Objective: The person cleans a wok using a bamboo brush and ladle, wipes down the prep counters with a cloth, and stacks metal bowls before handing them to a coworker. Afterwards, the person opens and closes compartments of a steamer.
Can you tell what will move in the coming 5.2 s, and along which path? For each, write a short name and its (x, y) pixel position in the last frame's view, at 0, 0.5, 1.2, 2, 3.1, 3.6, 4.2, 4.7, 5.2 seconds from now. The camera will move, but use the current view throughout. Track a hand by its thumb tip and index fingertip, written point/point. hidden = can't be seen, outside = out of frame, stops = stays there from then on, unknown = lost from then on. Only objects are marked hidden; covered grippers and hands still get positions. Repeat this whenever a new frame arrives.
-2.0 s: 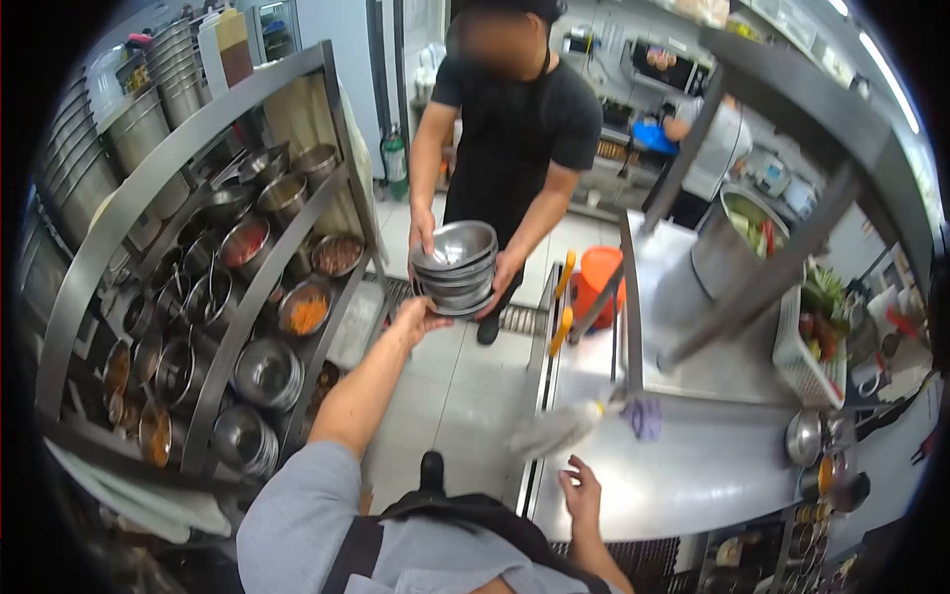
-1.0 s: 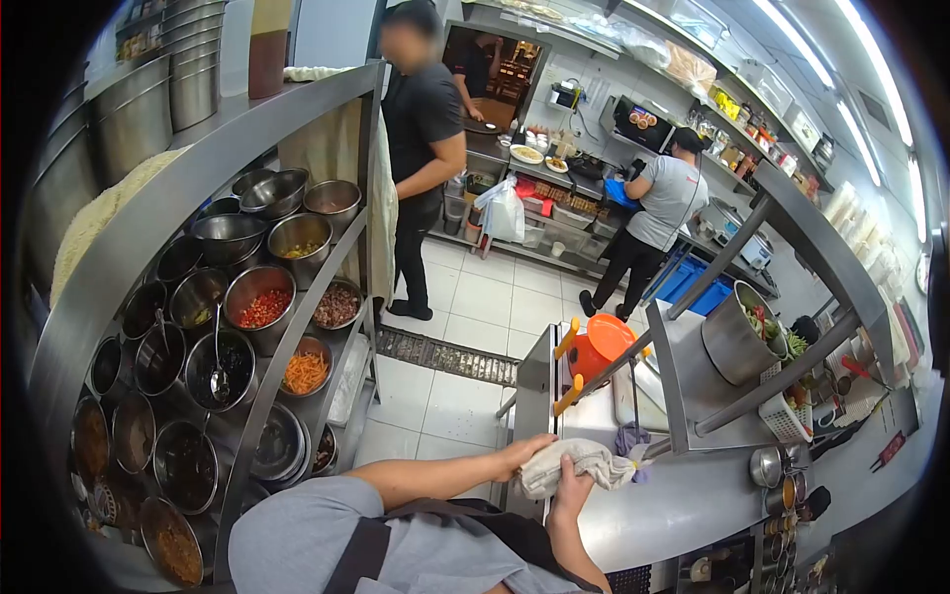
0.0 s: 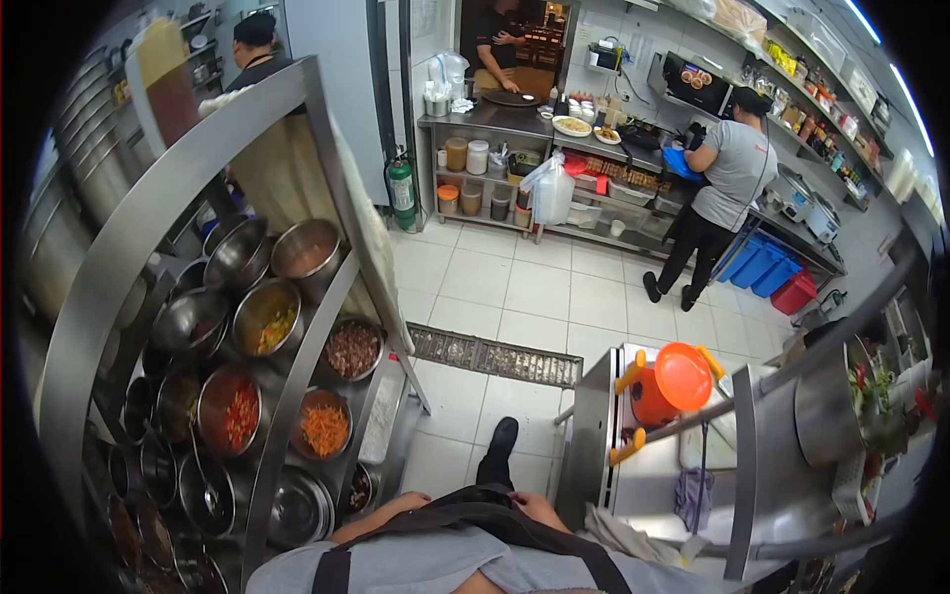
left hand: (432, 501)/(432, 496) (435, 337)/(426, 334) (420, 267)/(417, 269) (351, 238)/(349, 239) (263, 206)/(262, 213) (251, 272)/(253, 278) (198, 260)/(201, 265) (152, 238)/(153, 244) (137, 270)/(139, 275)
right hand: (509, 498)/(512, 491) (550, 309)/(554, 308) (555, 287)/(562, 292) (484, 183)/(487, 186) (351, 157)/(355, 159) (278, 181)/(281, 181) (209, 207)/(210, 208) (184, 209)/(186, 208) (133, 228)/(137, 226)

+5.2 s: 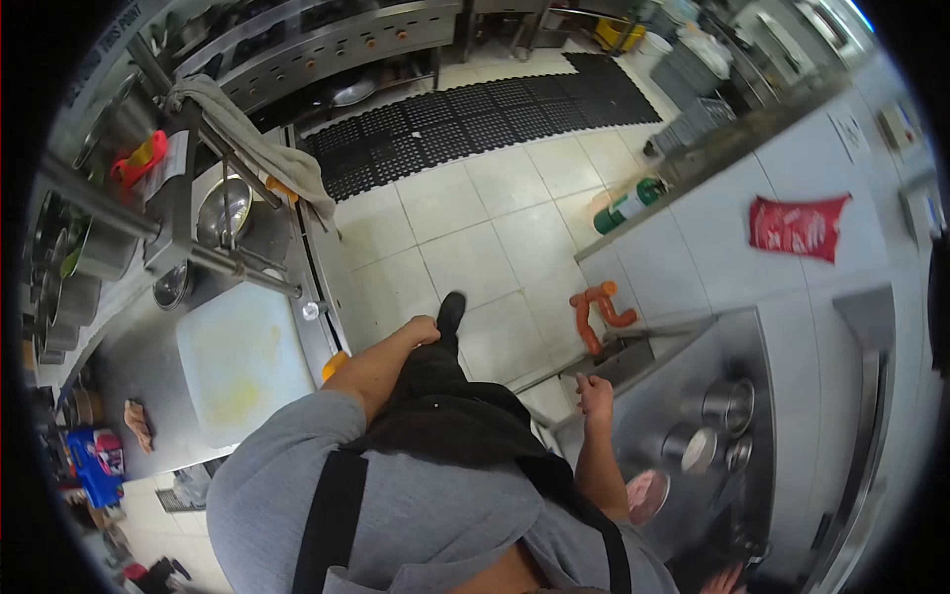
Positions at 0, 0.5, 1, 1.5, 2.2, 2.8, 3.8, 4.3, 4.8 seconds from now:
left hand: (434, 334)/(433, 330) (413, 242)/(405, 243) (481, 119)/(477, 121) (470, 101)/(466, 106) outside outside outside outside outside
right hand: (578, 374)/(578, 389) (586, 251)/(593, 260) (598, 191)/(601, 196) (603, 69)/(603, 74) (615, 80)/(616, 84) (636, 35)/(635, 37) (612, 26)/(613, 28) (624, 34)/(625, 37) (620, 26)/(621, 29)

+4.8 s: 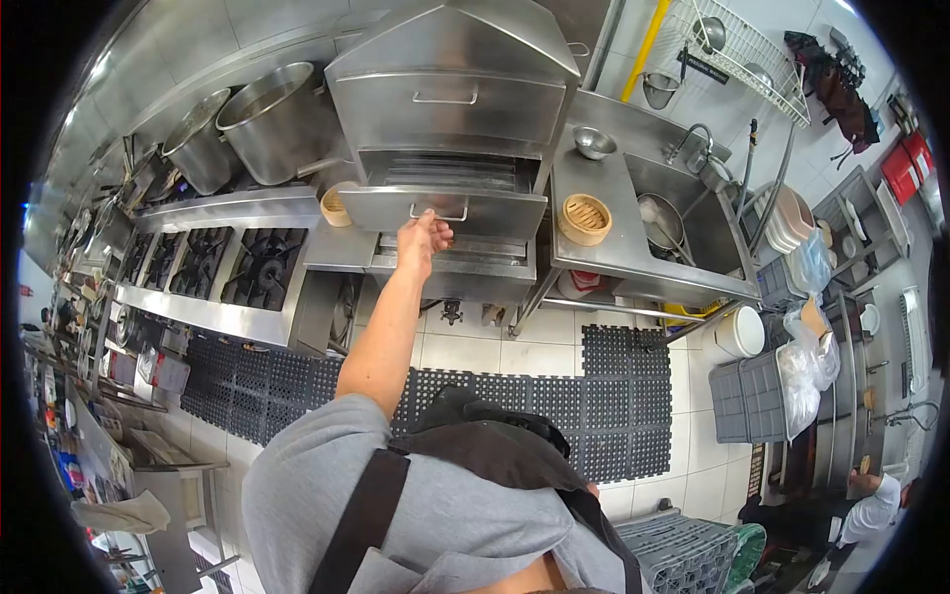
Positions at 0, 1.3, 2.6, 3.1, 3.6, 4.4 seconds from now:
steel steamer drawer with handle: (442, 212) (444, 174) hidden hidden hidden hidden
left hand: (432, 209)/(439, 215) (493, 406)/(488, 405) (691, 458)/(688, 454) (711, 399)/(712, 395) (672, 456)/(671, 453) (621, 413)/(619, 413)
right hand: (575, 479)/(576, 482) (620, 513)/(618, 513) (639, 544)/(631, 543) (636, 567)/(631, 565) (601, 589)/(596, 586) (581, 544)/(574, 544)

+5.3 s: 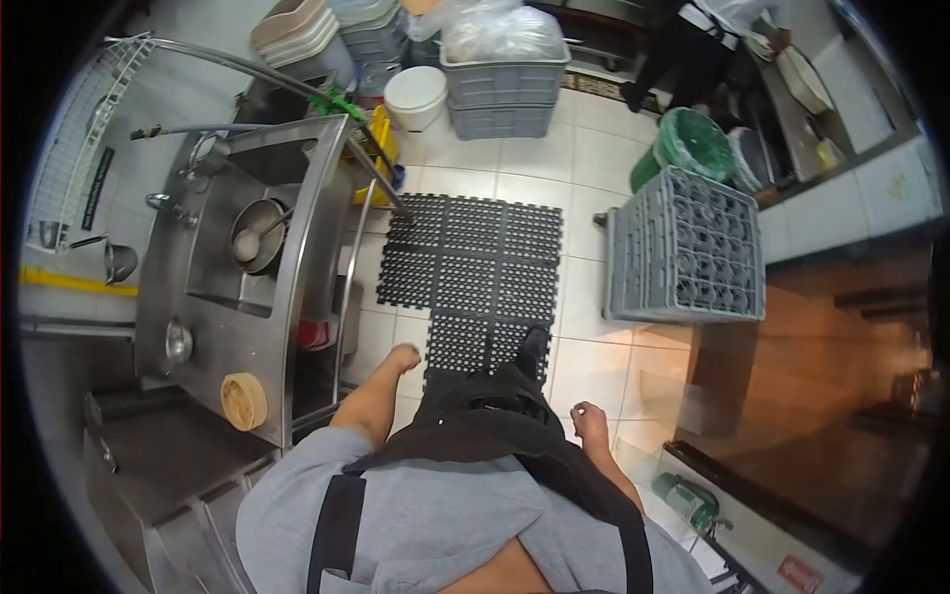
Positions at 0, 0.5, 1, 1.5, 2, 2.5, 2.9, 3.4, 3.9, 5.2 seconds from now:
brown cardboard piece: (422, 6) (422, 6) (422, 6) (422, 6) (422, 6) (422, 6) (430, 2) outside outside outside
left hand: (416, 358)/(413, 363) (411, 358)/(407, 363) (397, 158)/(398, 156) (399, 164)/(397, 170) (392, 92)/(391, 97) (403, 16)/(400, 19) (407, 4)/(402, 7) outside (403, 8)/(398, 11) (570, 170)/(567, 172)
right hand: (574, 406)/(576, 404) (631, 277)/(634, 279) (507, 161)/(511, 160) (585, 154)/(586, 160) (532, 53)/(535, 58) (545, 63)/(550, 69) (529, 45)/(532, 50) (526, 35)/(530, 41) (543, 80)/(545, 86) (488, 274)/(485, 280)

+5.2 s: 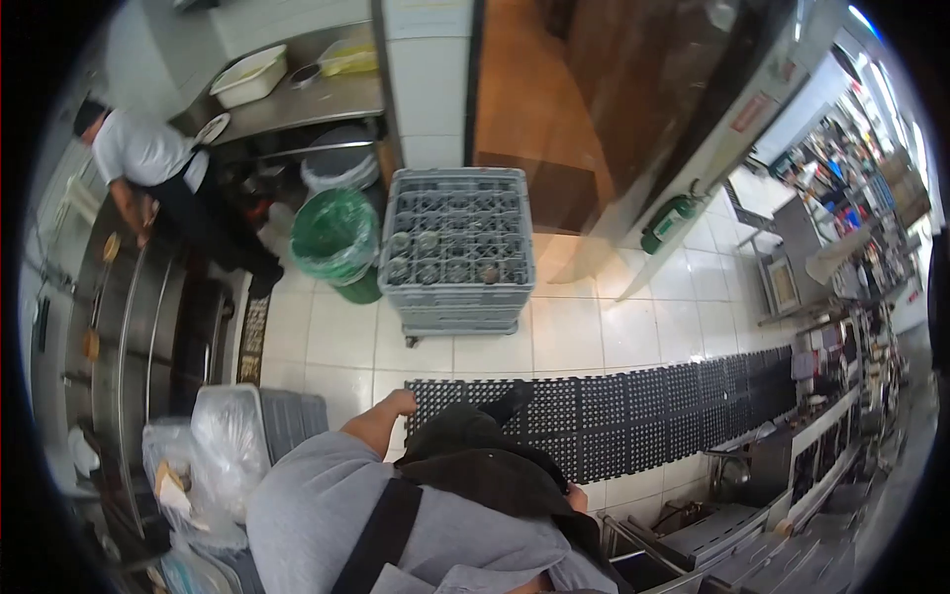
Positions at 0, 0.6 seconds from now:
left hand: (411, 407)/(411, 408) (602, 325)/(592, 323)
right hand: (561, 484)/(563, 483) (621, 469)/(617, 473)

